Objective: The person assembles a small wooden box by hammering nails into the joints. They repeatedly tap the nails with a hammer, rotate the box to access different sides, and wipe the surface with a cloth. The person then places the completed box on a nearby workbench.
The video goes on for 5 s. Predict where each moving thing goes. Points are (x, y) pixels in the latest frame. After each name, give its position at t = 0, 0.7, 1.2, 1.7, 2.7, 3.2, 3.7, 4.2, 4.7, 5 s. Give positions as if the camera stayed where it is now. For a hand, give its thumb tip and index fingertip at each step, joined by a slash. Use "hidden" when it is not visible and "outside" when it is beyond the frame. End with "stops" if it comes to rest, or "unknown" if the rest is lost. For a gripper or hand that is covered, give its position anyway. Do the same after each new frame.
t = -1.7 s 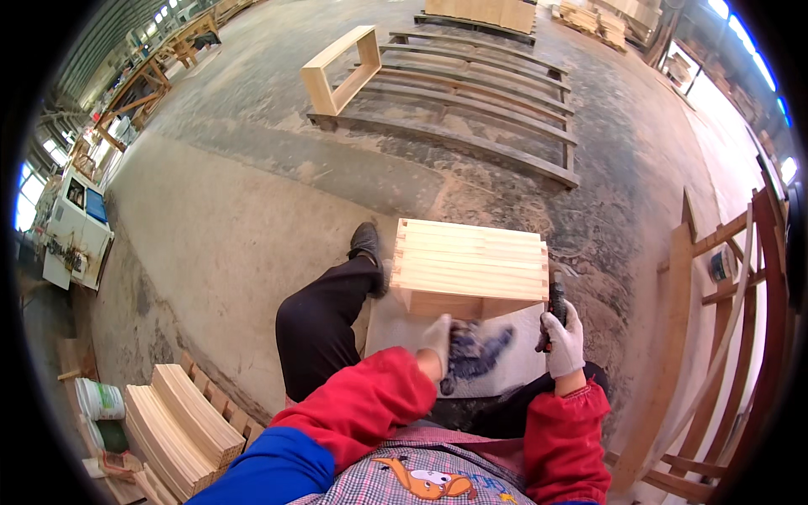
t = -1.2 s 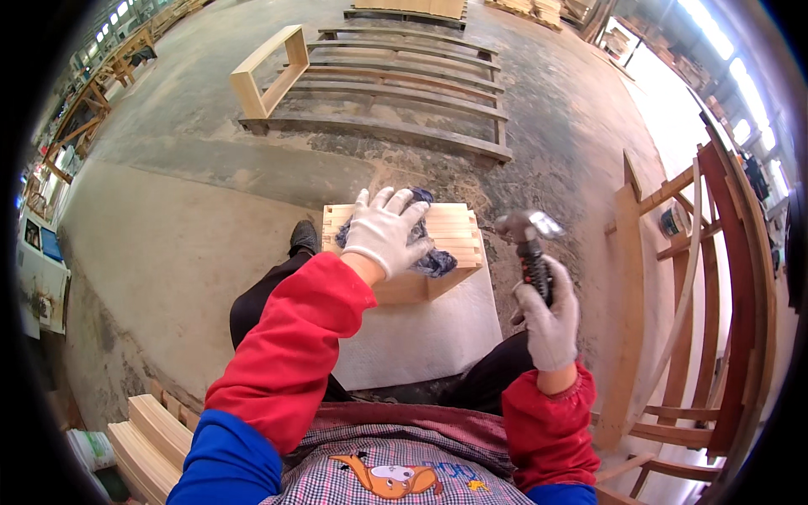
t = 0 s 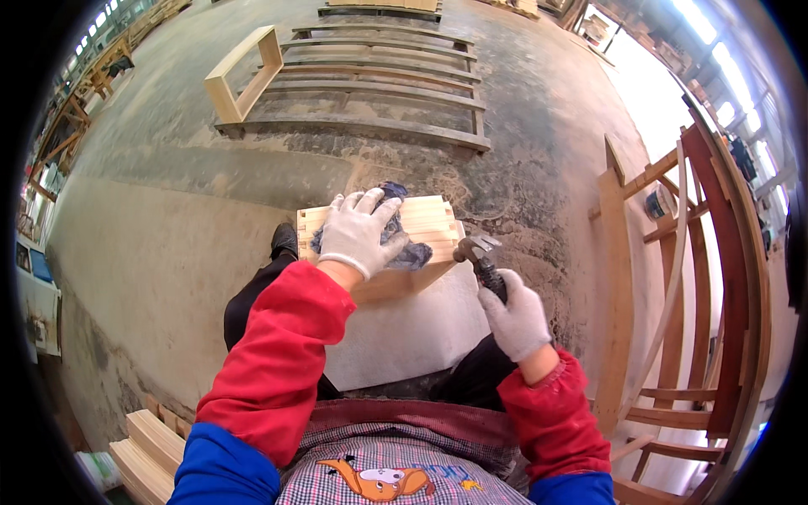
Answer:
claw hammer with black handle: (484, 265) (485, 260) (487, 240) (505, 226) (465, 226) (478, 218) (491, 201) (492, 184) (469, 205) (477, 220)
left hand: (400, 237)/(393, 200) (399, 237)/(392, 201) (398, 236)/(391, 199) (399, 236)/(392, 199) (402, 239)/(405, 221) (401, 232)/(407, 217) (400, 234)/(405, 219) (403, 237)/(407, 221) (403, 244)/(402, 235) (403, 242)/(401, 235)
right hand: (485, 288)/(494, 274) (482, 287)/(493, 276) (482, 259)/(492, 246) (498, 255)/(505, 243) (463, 246)/(476, 238) (474, 228)/(485, 222) (485, 223)/(491, 221) (484, 207)/(489, 204) (463, 222)/(477, 221) (479, 229)/(486, 233)

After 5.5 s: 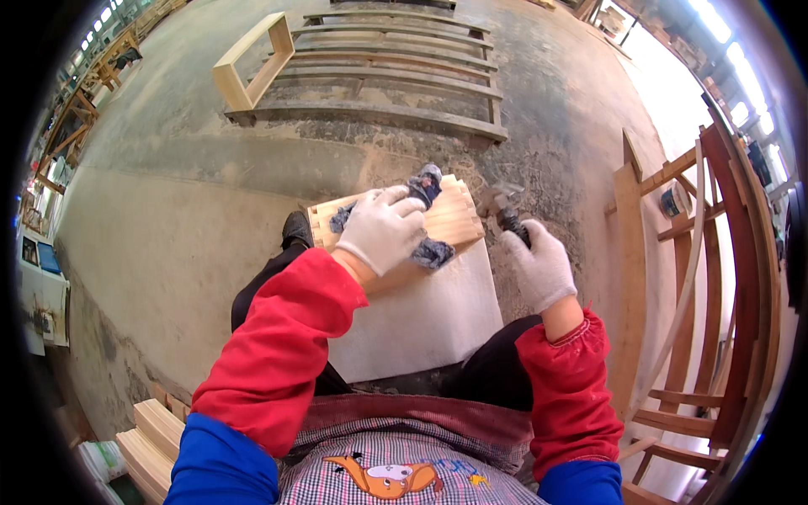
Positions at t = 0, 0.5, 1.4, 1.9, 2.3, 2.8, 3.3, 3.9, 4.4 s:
claw hammer with black handle: (509, 218) (521, 204) (500, 217) (514, 186) (493, 205) (475, 213) (337, 234) (373, 209) (359, 237)
blue-grey cloth: (414, 220) (414, 219) (415, 218) (414, 218) (328, 208) (361, 316) (363, 309) stops
left hand: (421, 232)/(417, 225) (419, 232)/(418, 226) (421, 230)/(417, 224) (423, 232)/(420, 223) (329, 208)/(323, 206) (368, 281)/(320, 226) (355, 264)/(318, 220) (359, 270)/(322, 224) (359, 272)/(320, 224)
right hand: (504, 235)/(514, 235) (514, 230)/(518, 231) (494, 232)/(505, 233) (504, 208)/(509, 209) (487, 220)/(493, 218) (470, 237)/(476, 226) (344, 254)/(347, 224) (367, 255)/(376, 222) (363, 265)/(370, 244)

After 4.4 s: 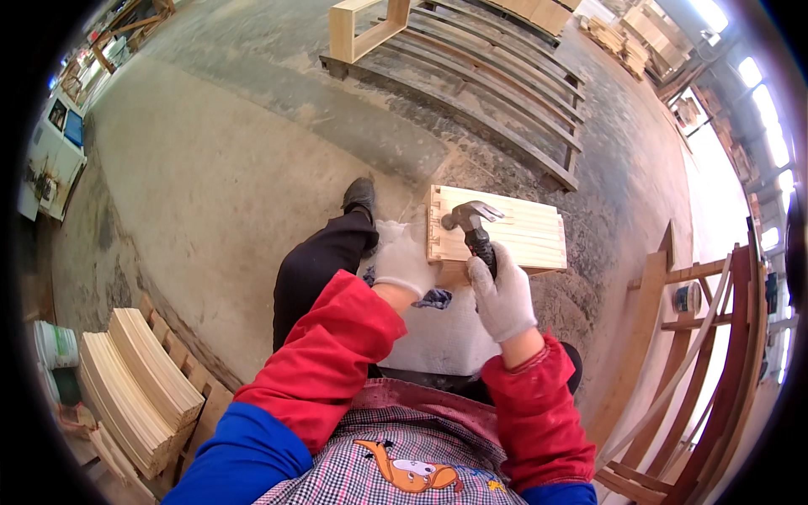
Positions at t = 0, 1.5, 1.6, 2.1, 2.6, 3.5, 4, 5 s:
claw hammer with black handle: (476, 236) (499, 259) (466, 269) (474, 255) (505, 231) (463, 238) (470, 211) (462, 205)
right hand: (474, 263)/(481, 245) (484, 283)/(495, 254) (464, 294)/(472, 277) (474, 285)/(485, 265) (493, 267)/(509, 232) (467, 265)/(475, 246) (470, 233)/(481, 227) (461, 224)/(471, 220)

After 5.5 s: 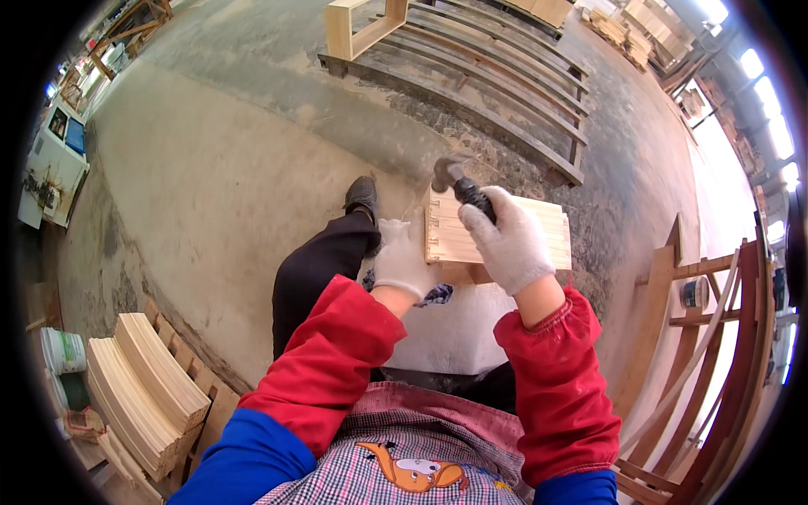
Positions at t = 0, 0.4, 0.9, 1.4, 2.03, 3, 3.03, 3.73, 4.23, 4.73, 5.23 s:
claw hammer with black handle: (465, 191) (479, 213) (482, 215) (548, 267) (547, 278) (564, 292) (565, 292) (551, 308) (528, 333) (575, 299) (592, 297)
blue-grey cloth: (436, 294) (436, 293) (434, 293) (408, 301) (442, 228) (557, 261) (560, 261) (563, 238) (587, 304) (504, 234) (506, 236)
left hand: (433, 260)/(415, 206) (433, 255)/(415, 206) (431, 256)/(414, 208) (427, 266)/(419, 224) (429, 235)/(434, 189) (557, 261)/(565, 208) (557, 257)/(562, 205) (565, 237)/(554, 211) (578, 294)/(575, 277) (502, 224)/(490, 200) (502, 227)/(491, 201)
right hand: (465, 210)/(475, 201) (476, 241)/(487, 226) (471, 244)/(482, 222) (539, 291)/(547, 277) (537, 294)/(537, 287) (573, 293)/(561, 291) (571, 293)/(559, 292) (550, 317)/(539, 317) (545, 311)/(540, 305) (573, 317)/(585, 301) (581, 318)/(590, 304)

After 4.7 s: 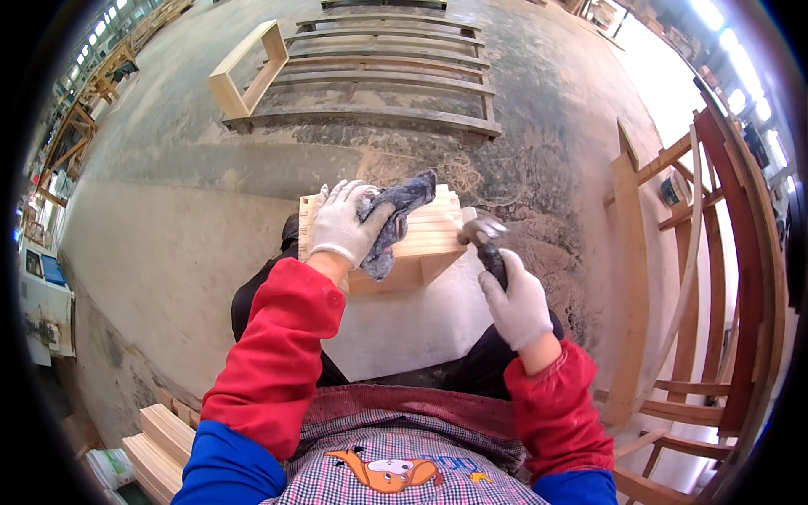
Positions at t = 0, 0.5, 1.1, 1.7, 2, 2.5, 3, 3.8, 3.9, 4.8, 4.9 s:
claw hammer with black handle: (487, 251) (507, 242) (510, 248) (493, 239) (490, 240) (505, 219) (488, 225) (489, 193) (496, 188) (480, 204) (443, 216)
blue-grey cloth: (395, 217) (398, 218) (397, 219) (399, 220) (397, 218) (396, 219) (397, 219) (399, 220) (399, 220) (330, 318) hidden
left hand: (386, 209)/(371, 192) (388, 211)/(373, 192) (389, 211)/(369, 192) (390, 213)/(370, 194) (388, 211)/(369, 192) (389, 212)/(371, 194) (389, 212)/(369, 193) (391, 214)/(369, 194) (393, 214)/(370, 194) (338, 269)/(315, 227) (343, 267)/(314, 224)
right hand: (490, 270)/(502, 248) (501, 268)/(511, 249) (507, 270)/(517, 252) (493, 259)/(503, 239) (486, 266)/(494, 246) (496, 244)/(508, 224) (483, 245)/(495, 230) (483, 215)/(493, 202) (485, 212)/(495, 199) (471, 227)/(478, 216) (442, 240)/(449, 220)

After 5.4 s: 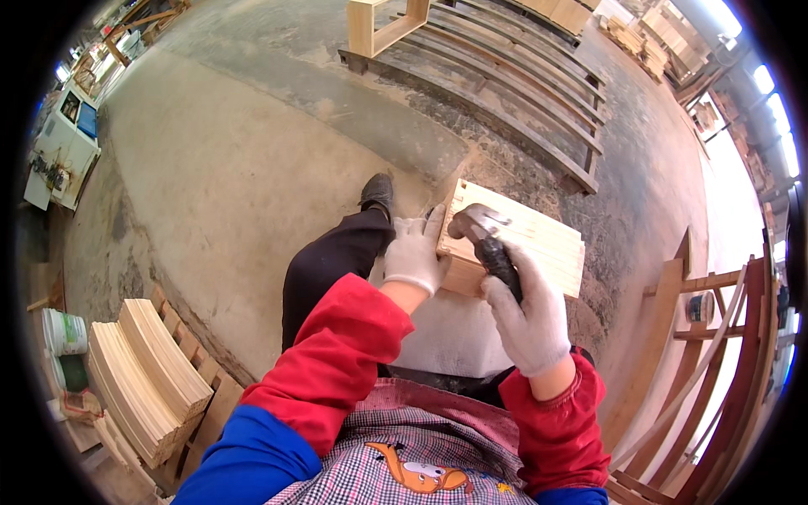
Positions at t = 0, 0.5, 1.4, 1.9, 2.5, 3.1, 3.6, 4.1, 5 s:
claw hammer with black handle: (490, 249) (483, 250) (505, 230) (483, 232) (488, 227) (502, 197) (488, 204) (575, 277) (592, 313)
left hand: (446, 262)/(436, 209) (444, 260)/(435, 209) (444, 259)/(435, 208) (446, 259)/(435, 209) (446, 259)/(436, 212) (442, 258)/(435, 211) (441, 258)/(433, 212) (450, 259)/(434, 191) (505, 191)/(493, 175)
right hand: (487, 282)/(500, 247) (486, 283)/(495, 245) (498, 261)/(510, 227) (491, 253)/(500, 221) (493, 250)/(502, 214) (500, 226)/(508, 197) (488, 228)/(495, 199) (567, 296)/(576, 275) (596, 324)/(588, 316)

